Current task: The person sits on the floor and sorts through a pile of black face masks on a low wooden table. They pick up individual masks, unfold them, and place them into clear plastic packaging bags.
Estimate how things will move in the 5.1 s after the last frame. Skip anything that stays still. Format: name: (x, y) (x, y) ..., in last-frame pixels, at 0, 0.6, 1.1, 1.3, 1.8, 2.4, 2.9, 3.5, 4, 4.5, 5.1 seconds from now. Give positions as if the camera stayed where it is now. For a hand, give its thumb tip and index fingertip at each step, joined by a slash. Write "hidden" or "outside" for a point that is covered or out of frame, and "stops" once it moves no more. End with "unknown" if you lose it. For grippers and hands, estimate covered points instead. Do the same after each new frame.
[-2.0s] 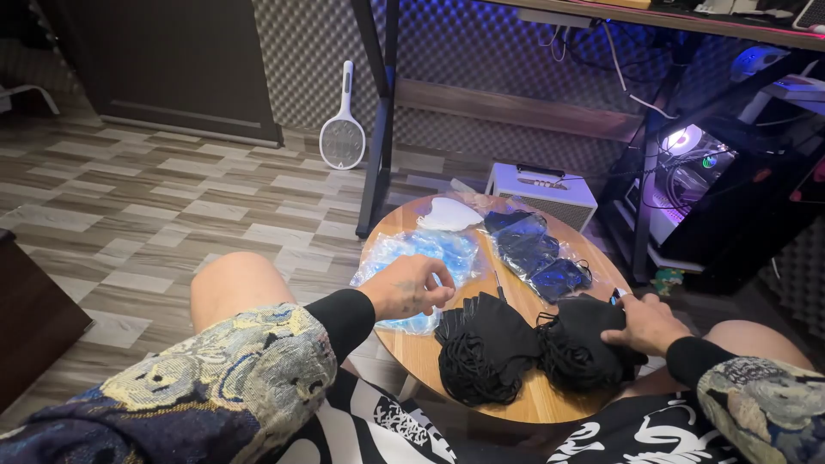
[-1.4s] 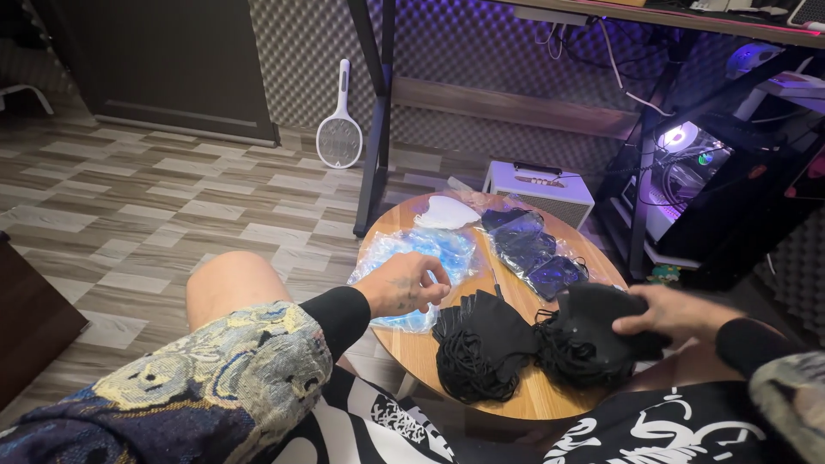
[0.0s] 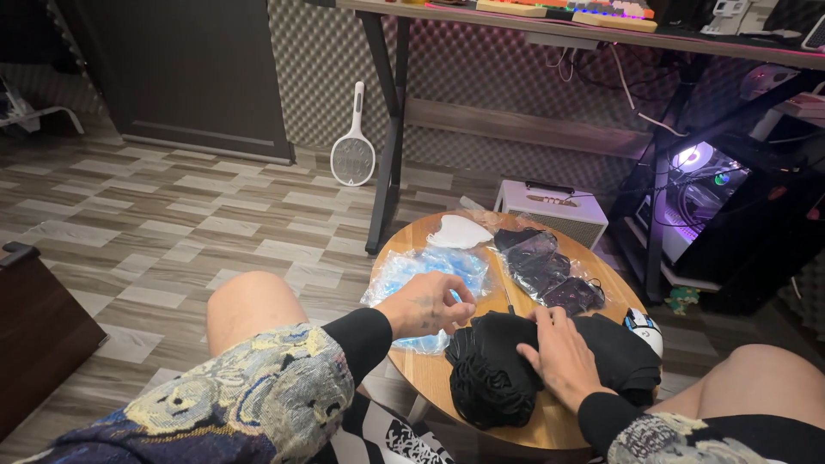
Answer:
black face mask: (503, 348) (499, 284) (460, 283) (467, 282) (472, 273) (458, 272) (462, 255) hidden hidden hidden hidden
black face mask: hidden hidden hidden hidden hidden (515, 346) (503, 304) (506, 275) (504, 271) (478, 255) (472, 272)
left hand: (474, 307)/(469, 313) (527, 284)/(507, 285) (456, 266)/(456, 274) (463, 267)/(465, 276) (460, 255)/(471, 256) (444, 258)/(457, 254) (464, 254)/(467, 258) (499, 212)/(505, 244) (505, 250)/(505, 262) (461, 237)/(475, 240) (456, 253)/(465, 257)
right hand: (521, 349)/(531, 324) (522, 282)/(518, 267) (524, 345)/(534, 326) (526, 357)/(538, 331) (533, 355)/(543, 326) (547, 337)/(559, 337) (529, 285)/(525, 289) (522, 263)/(522, 251) (525, 256)/(526, 244) (530, 333)/(538, 322) (532, 358)/(547, 340)

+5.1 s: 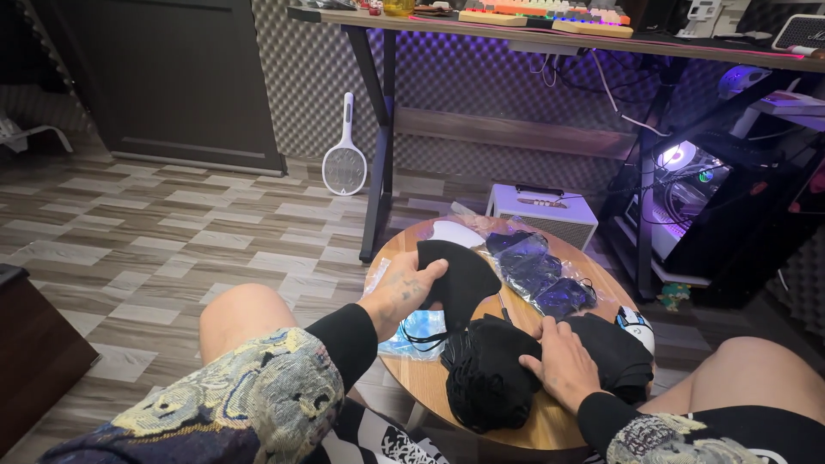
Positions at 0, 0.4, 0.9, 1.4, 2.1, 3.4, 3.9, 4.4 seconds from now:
black face mask: (460, 277) (448, 290) (452, 285) hidden hidden hidden hidden hidden
black face mask: hidden (503, 350) (515, 346) (485, 298) (484, 293) (465, 269) stops
left hand: (443, 259)/(453, 263) (431, 271)/(443, 276) (442, 267)/(441, 271) (475, 270)/(475, 286) (471, 241)/(473, 251) (449, 258)/(460, 264) stops
right hand: (524, 360)/(538, 342) (526, 356)/(542, 344) (536, 322)/(529, 315) (498, 282)/(503, 266) (515, 268)/(503, 262) (518, 343)/(529, 327) (521, 356)/(532, 339) (526, 341)/(538, 338)

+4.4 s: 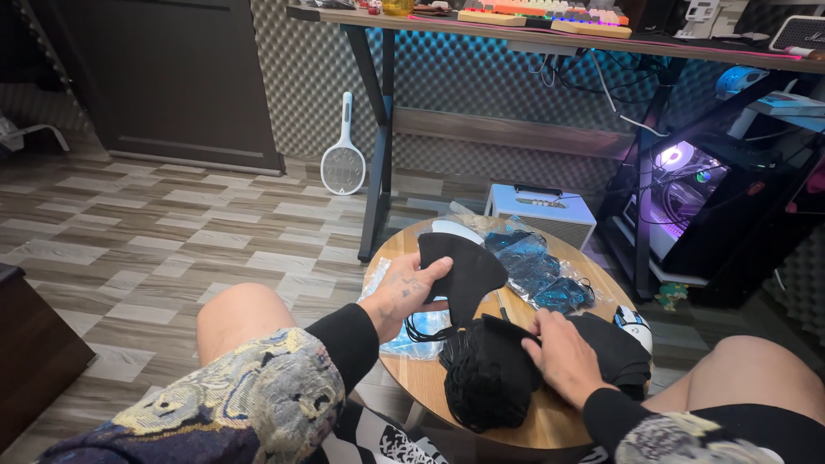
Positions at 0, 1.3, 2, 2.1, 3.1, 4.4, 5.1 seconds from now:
black face mask: (503, 348) (492, 282) (497, 282) (495, 285) (467, 268) (470, 268) (444, 266)
black face mask: hidden hidden hidden hidden hidden (503, 351) (523, 337)
left hand: (448, 259)/(457, 263) (493, 258)/(489, 280) (461, 228)/(470, 232) (463, 235)/(470, 235) (459, 255)/(461, 264) (456, 258)/(467, 265) (439, 255)/(439, 265)
right hand: (526, 342)/(537, 338) (498, 264)/(501, 262) (522, 259)/(506, 251) (518, 261)/(502, 255) (506, 324)/(515, 313) (529, 335)/(545, 345) (536, 308)/(530, 303)

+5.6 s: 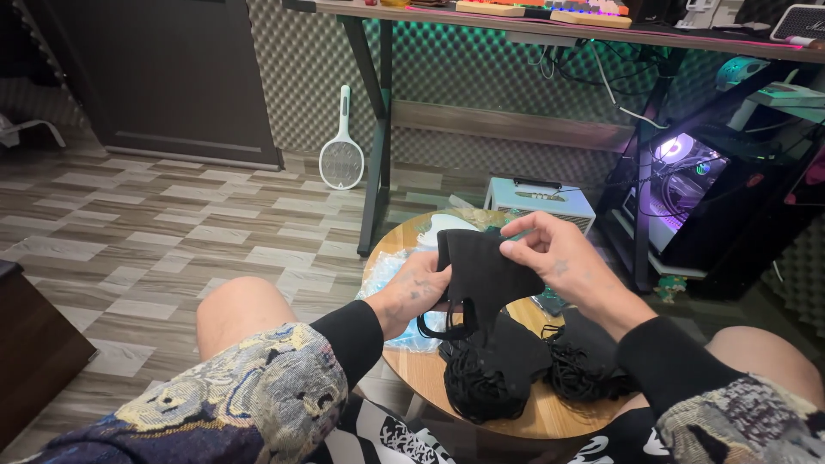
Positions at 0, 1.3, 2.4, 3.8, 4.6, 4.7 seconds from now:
black face mask: (489, 272) (495, 267) (468, 262) (443, 261) hidden hidden
black face mask: hidden hidden (496, 345) (509, 297) (487, 269) (488, 270)
left hand: (483, 254)/(481, 278) (458, 215)/(468, 218) (456, 249)/(465, 257) (439, 246)/(439, 257) (471, 215)/(489, 251) (484, 217)/(493, 250)
right hand: (504, 252)/(505, 233) (518, 246)/(509, 240) (512, 355)/(524, 334) (511, 278)/(513, 274) (501, 243)/(506, 239) (501, 244)/(507, 237)

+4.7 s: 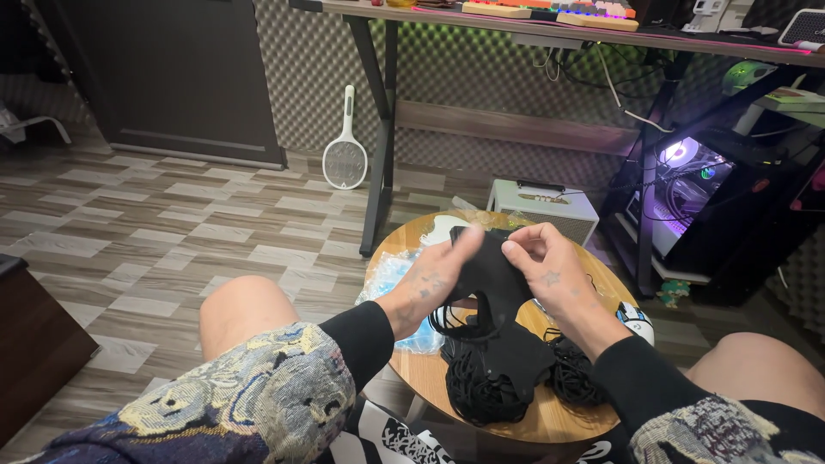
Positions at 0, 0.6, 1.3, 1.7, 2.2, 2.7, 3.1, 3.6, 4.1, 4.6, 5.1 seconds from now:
black face mask: (492, 271) (499, 262) (492, 267) (477, 257) (475, 254) (474, 256) (470, 254) (452, 252) hidden hidden hidden
black face mask: hidden hidden hidden hidden (500, 343) (500, 343) (518, 317) (528, 319) (492, 272) (492, 263) (496, 264)
left hand: (491, 217)/(498, 251) (467, 210)/(473, 207) (502, 260)/(501, 274) (477, 250)/(473, 252) (464, 248)/(471, 251) (463, 250)/(471, 252) (466, 247)/(466, 249) (449, 245)/(447, 249) (482, 254)/(479, 268) (499, 252)/(494, 269) (495, 244)/(499, 263)
right hand: (506, 245)/(512, 238) (523, 243)/(513, 234) (512, 242)/(506, 230) (513, 296)/(518, 293) (517, 355)/(528, 335) (528, 325)/(532, 328) (531, 295)/(527, 286) (542, 285)/(536, 280) (506, 246)/(508, 238) (504, 237)/(514, 242) (520, 231)/(508, 226)

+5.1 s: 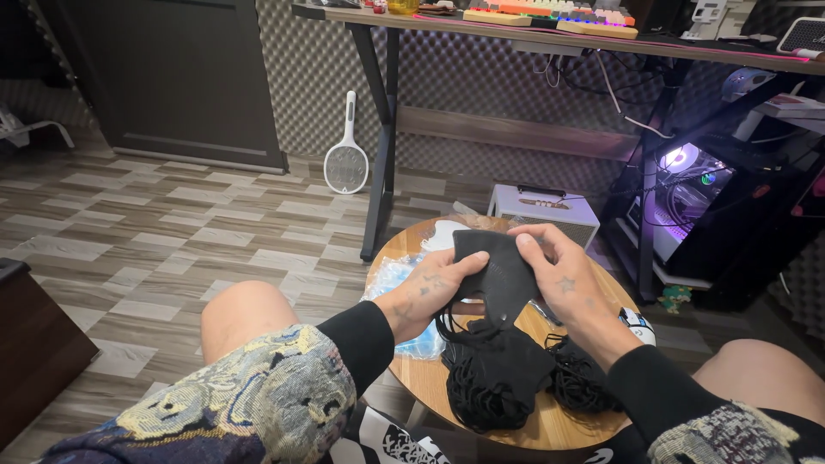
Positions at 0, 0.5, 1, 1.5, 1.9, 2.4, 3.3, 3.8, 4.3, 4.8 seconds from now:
black face mask: (498, 271) (506, 264) (495, 267) (466, 257) (466, 262) (466, 263) (461, 261) (451, 248) hidden hidden
black face mask: hidden hidden hidden hidden hidden (501, 352) (526, 332) (501, 291) (488, 267) (492, 278)
left hand: (497, 251)/(500, 270) (472, 209)/(480, 207) (508, 257)/(502, 272) (469, 245)/(465, 253) (460, 252)/(465, 257) (459, 252)/(464, 260) (454, 253)/(459, 254) (463, 256)/(464, 265) (484, 232)/(491, 272) (494, 243)/(495, 266)
right hand: (521, 238)/(509, 233) (522, 241)/(511, 235) (520, 232)/(510, 228) (525, 344)/(533, 332) (522, 365)/(536, 345) (530, 357)/(541, 354) (546, 323)/(547, 319) (510, 275)/(499, 270) (504, 257)/(507, 239) (509, 249)/(498, 245)

